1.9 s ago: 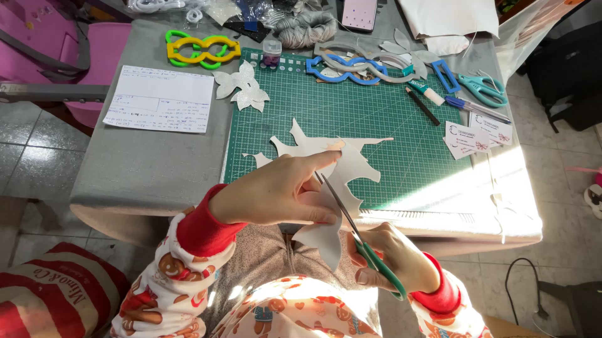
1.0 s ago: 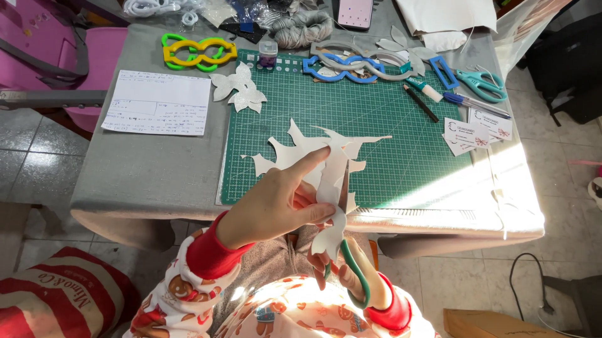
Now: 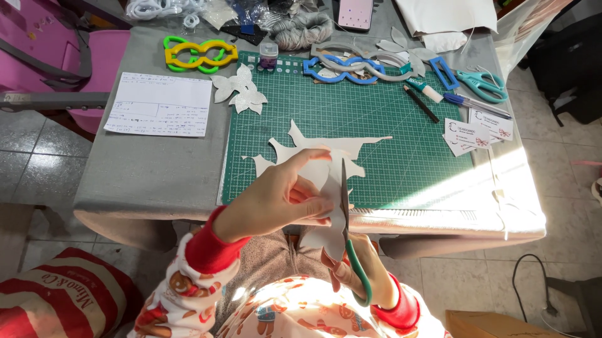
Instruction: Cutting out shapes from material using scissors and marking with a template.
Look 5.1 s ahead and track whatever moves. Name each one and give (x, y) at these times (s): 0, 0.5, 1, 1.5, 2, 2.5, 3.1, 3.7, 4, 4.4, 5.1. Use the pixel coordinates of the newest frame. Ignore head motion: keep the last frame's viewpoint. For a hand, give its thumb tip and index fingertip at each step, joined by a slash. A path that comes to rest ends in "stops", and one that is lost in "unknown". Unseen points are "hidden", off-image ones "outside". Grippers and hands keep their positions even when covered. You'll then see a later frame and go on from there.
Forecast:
green-handled scissors: (346, 230) (346, 226) (346, 228) (345, 228) (345, 224) (347, 220) (342, 212) (375, 190) (383, 191) (403, 189) (419, 151)
jagged white scrap strip: (334, 192) (338, 203) (335, 203) (332, 207) (331, 210) (322, 209) (311, 206) (301, 204) (298, 192) (292, 162) (314, 159)
white petal-shaped cutout: hidden hidden hidden hidden hidden hidden hidden (306, 181) (297, 163) (218, 45) (227, 65)
left hand: (331, 205)/(333, 158) (338, 198)/(345, 197) (336, 197)/(336, 202) (334, 198)/(335, 205) (337, 197)/(339, 205) (333, 190)/(337, 196) (322, 183)/(323, 193) (307, 172)/(311, 180) (295, 164)/(295, 148) (246, 44)/(247, 46) (321, 169)/(306, 160)
right hand: (333, 266)/(334, 269) (335, 260)/(305, 241) (336, 258)/(314, 252) (332, 266)/(340, 273) (336, 259)/(333, 255) (337, 255)/(346, 253) (331, 245)/(347, 242) (361, 215)/(362, 227) (365, 215)/(377, 224) (381, 209)/(390, 221) (430, 188)/(433, 161)

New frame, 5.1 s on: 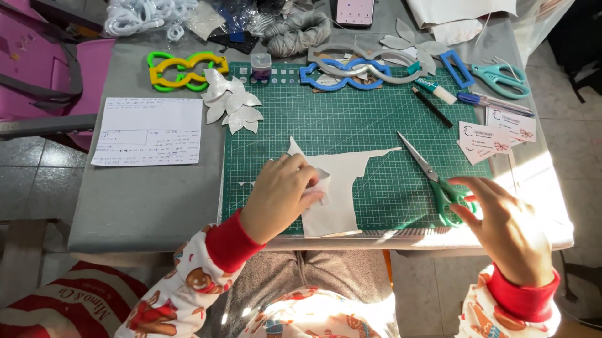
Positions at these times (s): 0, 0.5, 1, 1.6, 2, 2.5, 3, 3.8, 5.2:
black pencil: (433, 107) (433, 107) (433, 107) (450, 101) (537, 107) (485, 84) (404, 213) (399, 216) (398, 217)
blue rectangular template: (456, 69) (456, 69) (456, 69) (456, 69) (456, 69) (464, 68) (357, 200) stops
large white sheet with jagged edges: (332, 186) (326, 160) (361, 105) (395, 51) stops
jagged white scrap strip: (318, 183) (233, 178) (348, 207) (266, 195) stops
left hand: (326, 196)/(309, 188) (236, 189)/(244, 188) (325, 224)/(318, 222) (275, 199)/(267, 180) (265, 255)/(263, 249) (297, 229)/(296, 218) (333, 208)/(328, 175) (341, 201)/(343, 177) (352, 208)/(354, 185)
right hand: (446, 211)/(449, 181) (378, 182)/(377, 167) unknown

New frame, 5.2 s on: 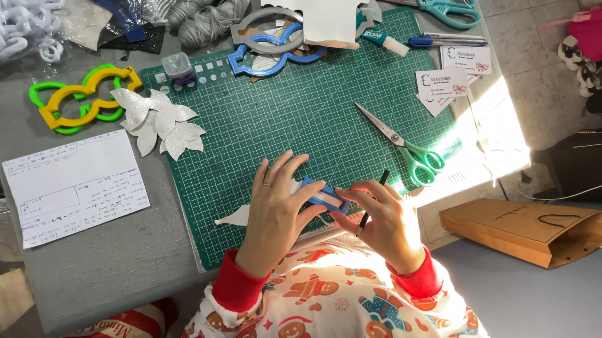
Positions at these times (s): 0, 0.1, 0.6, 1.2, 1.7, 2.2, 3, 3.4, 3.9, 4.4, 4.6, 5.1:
black pencil: (373, 203) (373, 203) (372, 203) (370, 202) (370, 202) (370, 201) (378, 211) (371, 212) (346, 215) (338, 202) (349, 202) (382, 184)
blue rectangular template: (325, 196) (326, 196) (324, 197) (323, 196) (322, 195) (322, 195) (322, 197) (322, 197) (318, 195) (313, 195) (320, 199) (320, 196)
left hand: (326, 207)/(321, 184) (328, 207)/(322, 184) (327, 208)/(320, 168) (326, 208)/(320, 177) (325, 206)/(318, 182) stops
right hand: (334, 214)/(339, 195) (334, 214)/(340, 195) (334, 212)/(339, 193) (329, 211)/(336, 193) (329, 210)/(335, 192) (331, 209)/(337, 190) (363, 220)/(360, 203) (364, 212)/(355, 206) (332, 211)/(327, 206) (323, 200)/(317, 200) (337, 199)/(335, 202) (374, 200)/(362, 190)

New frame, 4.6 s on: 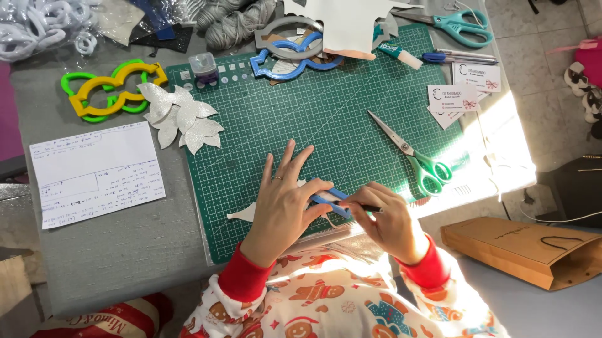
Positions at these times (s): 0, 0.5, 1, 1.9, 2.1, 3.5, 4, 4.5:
black pencil: (360, 206) (394, 192) (424, 194) (320, 198) (272, 197) (263, 199) (279, 203) (276, 199)
blue rectangular template: (331, 202) (331, 199) (378, 176) (291, 199) (262, 205) (261, 210) stops
left hand: (333, 209)/(328, 188) (334, 209)/(330, 185) (268, 228)/(265, 211) (239, 237)/(221, 218) (262, 231)/(238, 205) (262, 222)/(244, 207) stops
right hand: (348, 202)/(346, 206) (385, 205)/(373, 195) (388, 198)/(409, 186) (312, 211)/(318, 192) (279, 209)/(281, 195) (277, 210)/(278, 198) (292, 202)/(295, 201) (296, 195)/(290, 196)

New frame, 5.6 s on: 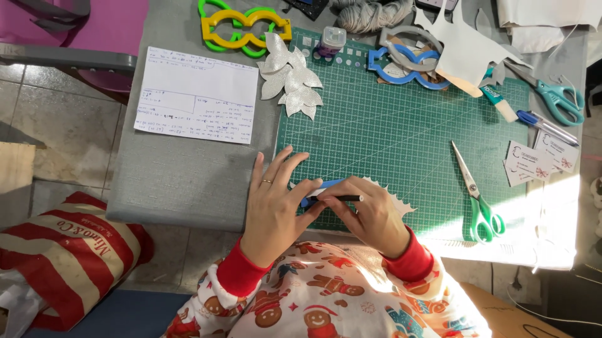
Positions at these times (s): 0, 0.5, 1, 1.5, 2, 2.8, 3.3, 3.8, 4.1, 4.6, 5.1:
green-handled scissors: (473, 191) (473, 191) (473, 191) (473, 191) (478, 224) (414, 260) (409, 236) (449, 204) (476, 194) (441, 237) (441, 232)
black pencil: (340, 198) (374, 207) (464, 180) (522, 180) stops
blue rectangular template: (320, 192) (325, 194) (338, 152) (379, 134) stops
jagged white scrap strip: (393, 201) (393, 201) (393, 201) (393, 201) (376, 197) (388, 204) (388, 217) (423, 199) (441, 186) (467, 177) (478, 182)
left hand: (325, 199)/(319, 184) (327, 201)/(319, 185) (333, 161)/(324, 143) (354, 171)/(342, 144) (332, 205)/(332, 185) (353, 199)/(342, 196) (377, 210)/(367, 220) (414, 190)/(409, 183) (424, 205)/(417, 200) (442, 193)/(427, 188) (456, 203)/(438, 199)
right hand: (327, 196)/(322, 195) (349, 197)/(349, 195) (449, 183)/(457, 173) (496, 232)/(496, 209) (480, 250)/(484, 237) (409, 302)/(408, 299) (407, 265)/(394, 272) (400, 220)/(401, 212) (424, 207)/(426, 200) (424, 271)/(399, 253) (419, 265)/(400, 247)

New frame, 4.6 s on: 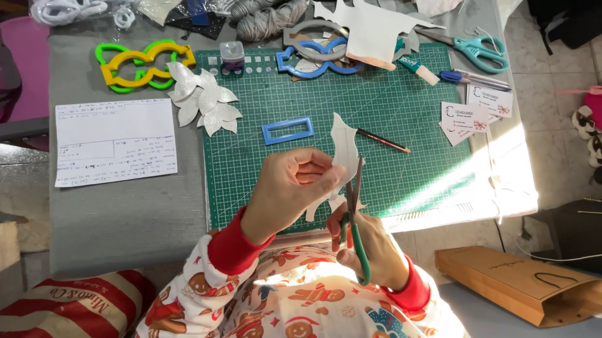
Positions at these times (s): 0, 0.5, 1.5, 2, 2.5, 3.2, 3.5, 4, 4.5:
jagged white scrap strip: (343, 152) (350, 155) (350, 157) (350, 158) (352, 161) (351, 167) (352, 167) (349, 173) (354, 181)
left hand: (342, 172)/(336, 170) (350, 179)/(343, 178) (350, 184)/(342, 182) (351, 184)/(344, 184) (352, 187)/(349, 183) (353, 181)/(348, 178) (353, 181)/(348, 178) (351, 170)/(348, 166) (356, 177)/(351, 172)
right hand: (340, 252)/(334, 239) (337, 247)/(334, 233) (337, 248)/(342, 238) (337, 250)/(345, 240) (339, 253)/(347, 244) (339, 249)/(348, 238) (339, 247)/(348, 240) (338, 249)/(347, 241) (340, 248)/(345, 237)

